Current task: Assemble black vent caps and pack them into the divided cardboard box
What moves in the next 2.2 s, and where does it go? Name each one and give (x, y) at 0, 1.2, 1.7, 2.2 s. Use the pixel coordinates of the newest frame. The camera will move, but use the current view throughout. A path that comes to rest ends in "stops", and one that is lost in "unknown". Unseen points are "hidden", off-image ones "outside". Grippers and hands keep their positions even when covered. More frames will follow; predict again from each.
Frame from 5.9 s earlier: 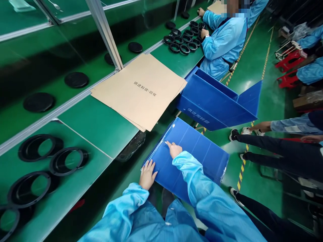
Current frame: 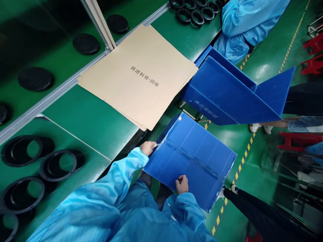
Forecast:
blue corrugated plastic box with taped flaps: (190, 159) (190, 159) (185, 154) (194, 162)
silver utility knife: (155, 145) hidden (113, 112) (113, 112)

